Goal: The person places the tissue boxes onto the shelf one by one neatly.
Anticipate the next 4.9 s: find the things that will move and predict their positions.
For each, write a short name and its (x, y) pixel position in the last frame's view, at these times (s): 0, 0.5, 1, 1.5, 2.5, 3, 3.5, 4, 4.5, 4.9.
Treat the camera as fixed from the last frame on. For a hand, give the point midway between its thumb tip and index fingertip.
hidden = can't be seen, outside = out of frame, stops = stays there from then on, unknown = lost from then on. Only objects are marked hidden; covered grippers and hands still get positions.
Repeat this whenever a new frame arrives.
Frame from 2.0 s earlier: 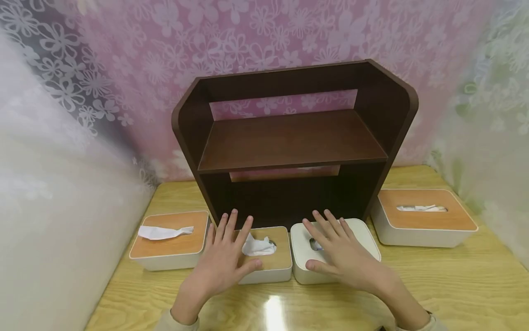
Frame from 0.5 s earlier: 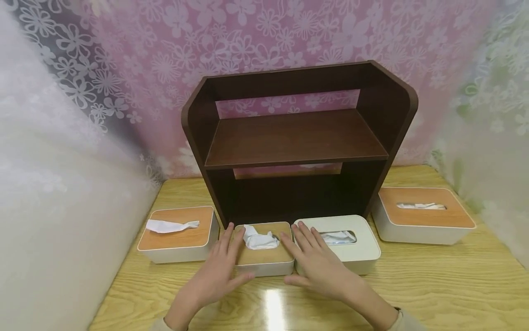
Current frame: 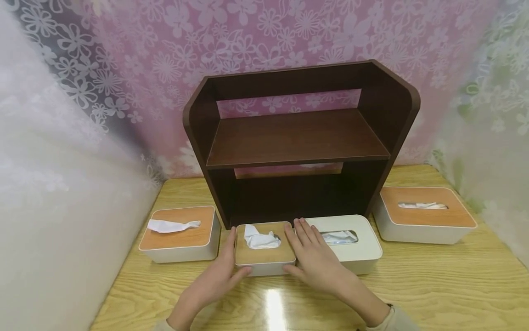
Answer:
small white tissue box with tan wooden lid: (265, 248) (265, 247) (265, 246) (261, 248) (254, 228) (260, 214) (260, 206) (259, 206) (261, 204) (260, 201)
left hand: (249, 244) (248, 245) (245, 246) (245, 249) (242, 232) (248, 219) (250, 211) (248, 205) (249, 202) (247, 200)
right hand: (289, 245) (287, 245) (282, 245) (280, 245) (278, 224) (287, 209) (284, 201) (282, 200) (284, 198) (282, 195)

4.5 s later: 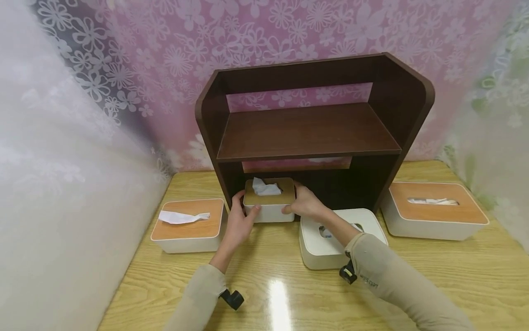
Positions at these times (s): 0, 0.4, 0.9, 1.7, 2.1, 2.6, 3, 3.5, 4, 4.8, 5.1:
small white tissue box with tan wooden lid: (269, 199) (268, 195) (267, 191) stops
left hand: (257, 197) (256, 195) (254, 189) (255, 189) (263, 196) (279, 209) (291, 217) (311, 229) (316, 236) stops
right hand: (292, 193) (291, 190) (289, 185) (295, 184) (309, 186) (338, 199) (363, 219) (373, 226) (376, 229) stops

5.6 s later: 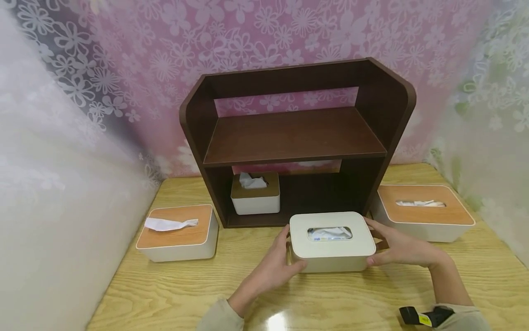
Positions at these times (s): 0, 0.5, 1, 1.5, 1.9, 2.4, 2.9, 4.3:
cream tissue box with rounded corners: (331, 241) (332, 240) (328, 235) (326, 230) (325, 223) (321, 213) (319, 202) (319, 190)
left hand: (303, 240) (304, 239) (299, 236) (298, 230) (298, 221) (295, 213) (297, 203) (298, 197)
right hand: (368, 235) (367, 235) (364, 231) (360, 227) (359, 221) (357, 211) (355, 200) (354, 193)

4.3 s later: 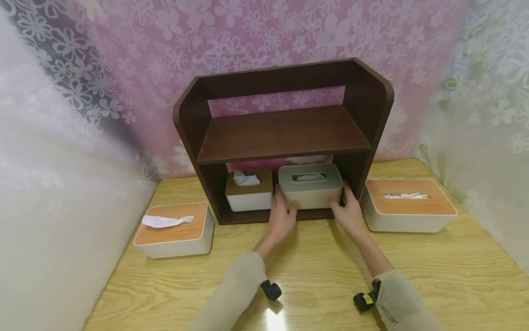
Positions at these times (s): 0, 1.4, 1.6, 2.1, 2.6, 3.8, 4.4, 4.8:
left hand: (290, 193) (254, 217) (240, 220) (187, 224) (160, 224) (150, 232) (151, 240) (156, 247)
right hand: (344, 188) (286, 214) (279, 216) (254, 226) (233, 232) (212, 232) stops

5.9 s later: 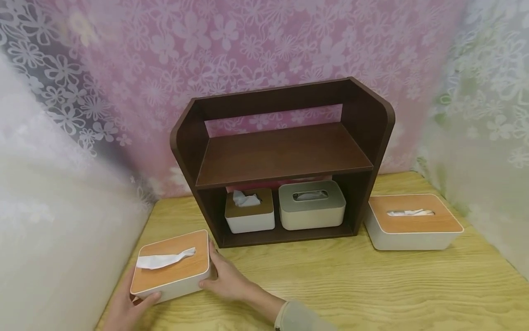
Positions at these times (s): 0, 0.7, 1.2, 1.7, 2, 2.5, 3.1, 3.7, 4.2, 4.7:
white tissue box with orange wooden lid and long protruding tissue: (172, 266) (178, 264) (192, 249) (211, 219) (225, 201) (240, 174) (241, 151) (238, 135) stops
left hand: (158, 273) (157, 276) (167, 264) (182, 233) (194, 213) (211, 178) (216, 151) (217, 138) (214, 141) (219, 160)
right hand: (210, 257) (222, 258) (246, 249) (268, 227) (281, 210) (292, 175) (287, 146) (278, 129) (277, 128) (287, 143)

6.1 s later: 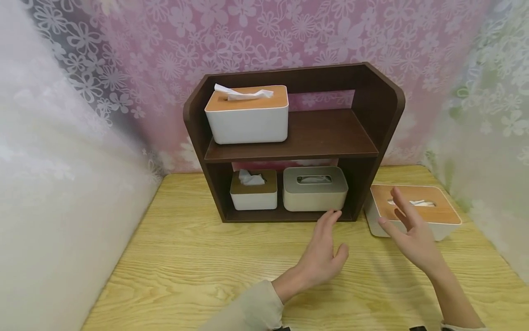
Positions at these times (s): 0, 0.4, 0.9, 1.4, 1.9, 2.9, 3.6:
white tissue box with orange wooden lid and low tucked tissue: (412, 211) (412, 211) (412, 211) (412, 211) (415, 210) (426, 212) (446, 199)
left hand: (347, 226) (360, 227) (368, 225) (378, 223) (382, 220) (393, 229) (401, 224)
right hand: (391, 204) (418, 206) (445, 199) (461, 199) (448, 213) (453, 219) (486, 211)

